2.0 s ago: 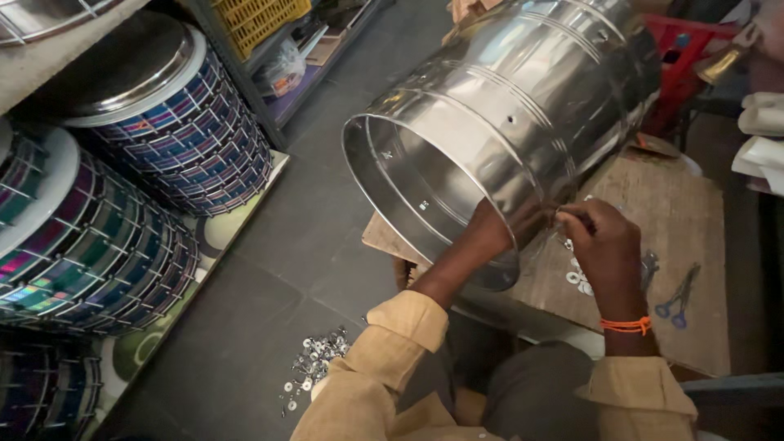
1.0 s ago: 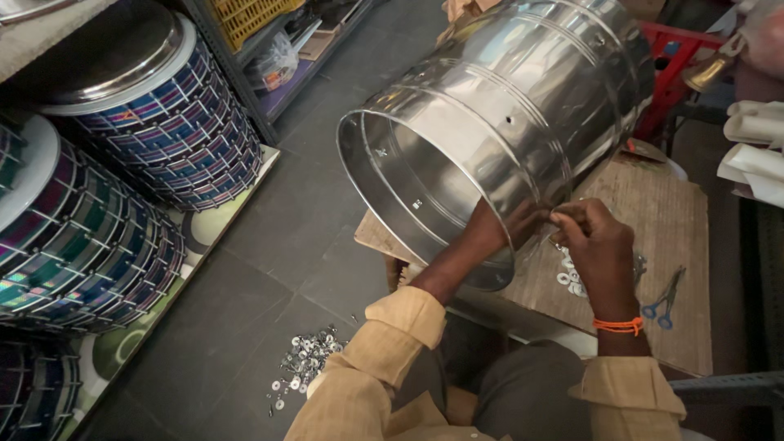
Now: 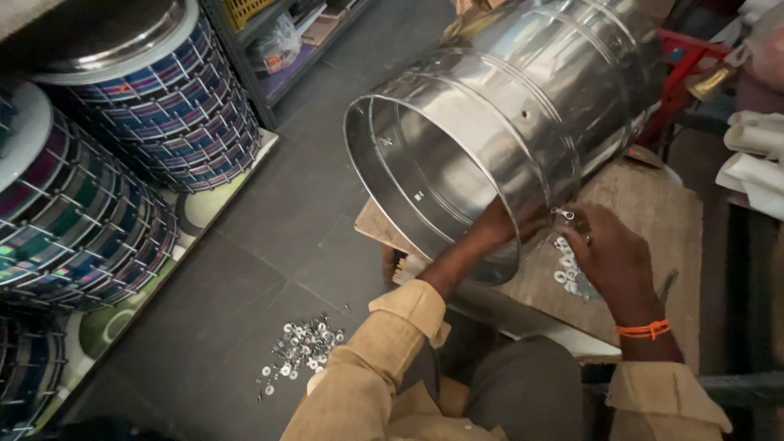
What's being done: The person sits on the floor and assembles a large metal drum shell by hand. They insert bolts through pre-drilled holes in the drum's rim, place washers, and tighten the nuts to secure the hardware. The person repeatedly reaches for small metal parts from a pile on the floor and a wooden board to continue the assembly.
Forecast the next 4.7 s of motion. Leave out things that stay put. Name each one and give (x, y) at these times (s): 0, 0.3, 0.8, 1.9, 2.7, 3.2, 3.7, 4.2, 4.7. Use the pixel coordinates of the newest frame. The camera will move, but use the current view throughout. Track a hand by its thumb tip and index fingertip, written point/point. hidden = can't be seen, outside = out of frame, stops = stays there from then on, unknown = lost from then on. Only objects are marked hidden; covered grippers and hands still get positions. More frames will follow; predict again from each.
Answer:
large shiny steel drum shell: (502, 125) (504, 125) (505, 125) (499, 130) (471, 150) (465, 135) (460, 155) (520, 180) (474, 117)
small steel eye bolt: (565, 214) (562, 214) (561, 210) (546, 211) (609, 225) (656, 236) stops
left hand: (545, 217)/(543, 191) (539, 202)/(550, 187) (526, 210)/(540, 214) (531, 252)/(541, 210) (517, 250)/(508, 231) (544, 217)/(541, 193) (572, 236)/(564, 202) (479, 112)/(509, 118) (554, 177)/(531, 142)
right hand: (565, 231)/(574, 212) (565, 218)/(575, 216) (571, 226)/(572, 211) (555, 215)/(562, 226) (520, 372)/(520, 360) (518, 374)/(524, 367) (567, 326)/(580, 302) (580, 297)/(651, 265) (474, 270)/(479, 258)

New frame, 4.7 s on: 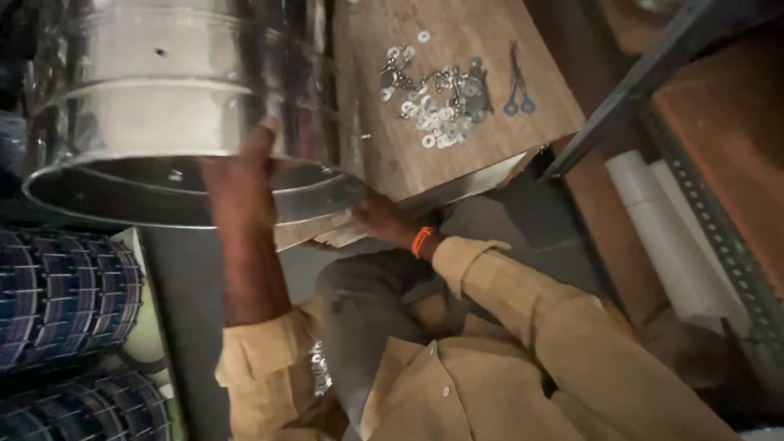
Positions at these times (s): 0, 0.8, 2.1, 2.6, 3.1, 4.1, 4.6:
large shiny steel drum shell: (196, 92) (238, 109) (225, 209) stops
flat round metal washer: hidden hidden hidden hidden hidden (421, 209) (387, 253)
left hand: (264, 124)/(219, 106) (317, 184)/(299, 171) (387, 269)/(374, 264) (407, 276)/(396, 263) (406, 273)/(396, 265) (395, 252)/(394, 244) (375, 255)/(382, 254)
right hand: (348, 211)/(344, 196) (390, 201)/(387, 204) unknown

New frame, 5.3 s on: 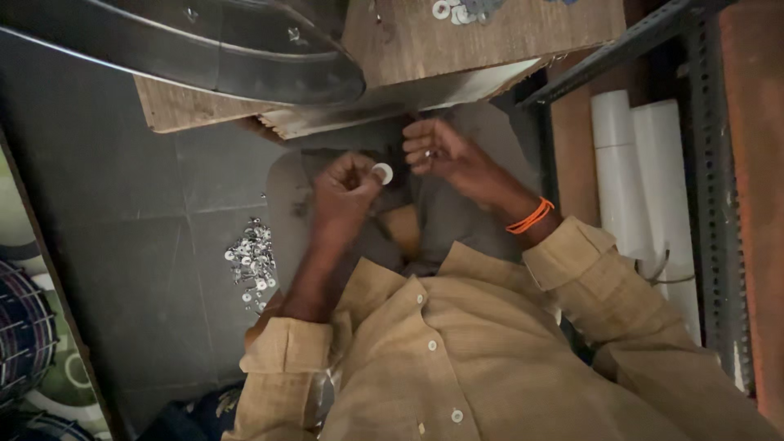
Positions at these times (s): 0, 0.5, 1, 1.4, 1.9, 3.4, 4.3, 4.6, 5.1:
small steel eye bolt: (428, 154) (414, 163) (397, 163) (393, 166) (392, 162) (495, 147) (515, 112) outside outside
flat round metal washer: (382, 174) (385, 163) (387, 165) (388, 161) (399, 163) (501, 147) (515, 115) outside outside
left hand: (381, 170)/(377, 175) (375, 165)/(380, 165) (376, 166)/(382, 168) (383, 169)/(383, 171) (388, 182)/(385, 172) outside (487, 118)/(490, 107) (337, 128)/(338, 125) (248, 27)/(229, 7)
right hand: (422, 162)/(408, 132) (414, 166)/(402, 153) (407, 168)/(403, 155) (401, 180)/(411, 166) (409, 166)/(406, 160) (515, 154)/(511, 135) (538, 116)/(529, 101) outside outside

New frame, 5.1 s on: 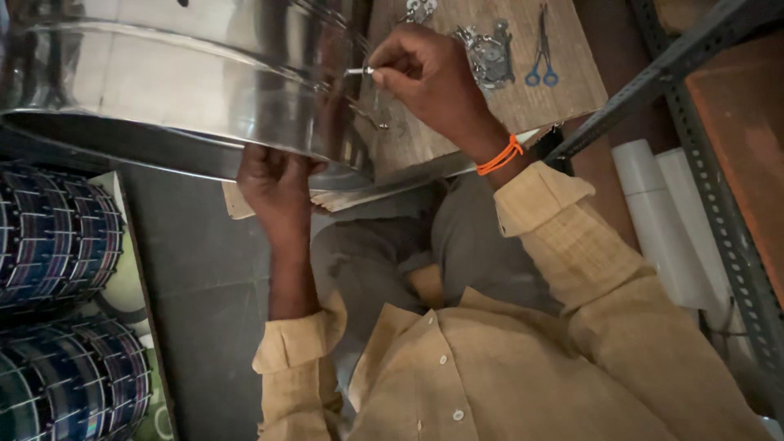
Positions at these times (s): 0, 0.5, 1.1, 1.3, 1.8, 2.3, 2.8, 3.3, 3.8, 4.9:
large shiny steel drum shell: (190, 80) (190, 80) (219, 46) (208, 33) (204, 37) (197, 45) (201, 48) (194, 51) (199, 50) (206, 52)
small steel eye bolt: (359, 71) (362, 80) (360, 95) (355, 97) (354, 90) (346, 94) (357, 90) (357, 93) (362, 95) (344, 99)
left hand: (298, 142)/(288, 132) (318, 121)/(305, 106) (351, 113)/(342, 70) (356, 116)/(346, 74) (349, 104)/(339, 72) (336, 98)/(327, 69) (351, 108)/(332, 71) (344, 109)/(328, 73) (349, 109)/(333, 71) (339, 102)/(328, 71)
right hand: (375, 72)/(378, 64) (373, 81)/(369, 61) (370, 101)/(360, 82) (368, 98)/(358, 84) (367, 89)/(358, 75) (352, 89)/(375, 90) (362, 104)/(374, 85) (361, 93)/(386, 97) (364, 111)/(373, 84) (352, 105)/(365, 88)

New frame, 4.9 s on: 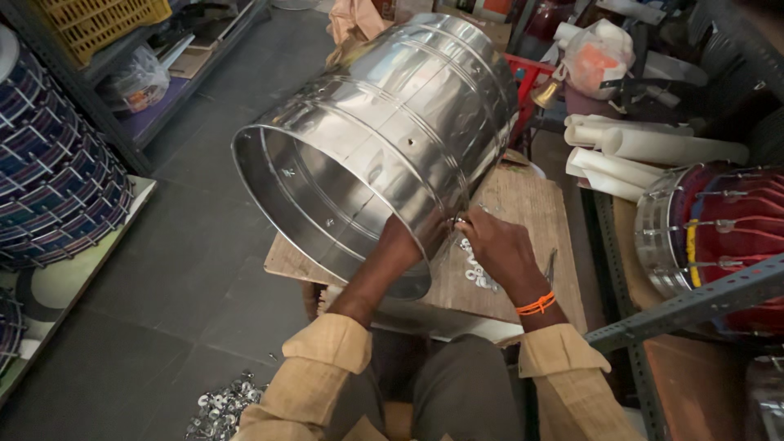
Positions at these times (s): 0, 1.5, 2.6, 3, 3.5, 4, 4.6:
left hand: (445, 222)/(449, 202) (428, 203)/(440, 197) (434, 222)/(438, 201) (430, 221)/(436, 206) (432, 225)/(444, 208) (449, 252)/(435, 204) (440, 250)/(436, 204)
right hand: (459, 226)/(472, 222) (459, 221)/(465, 215) (456, 222)/(463, 219) (453, 221)/(463, 218) (457, 210)/(468, 228) (452, 227)/(458, 213) (458, 219)/(466, 218)

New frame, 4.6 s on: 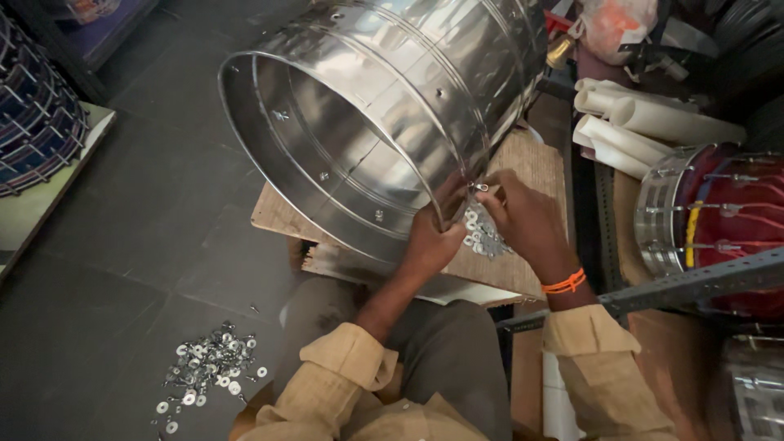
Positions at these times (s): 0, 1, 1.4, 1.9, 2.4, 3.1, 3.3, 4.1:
large shiny steel drum shell: (387, 105) (381, 105) (385, 105) (388, 106) (383, 106) (386, 110) (386, 109) (390, 123)
right hand: (484, 192)/(492, 191) (481, 183)/(482, 201) (480, 183)/(484, 197) (480, 200)/(492, 192) (487, 183)/(470, 196) (486, 206)/(489, 193) (484, 203)/(491, 190) (483, 213)/(497, 198)

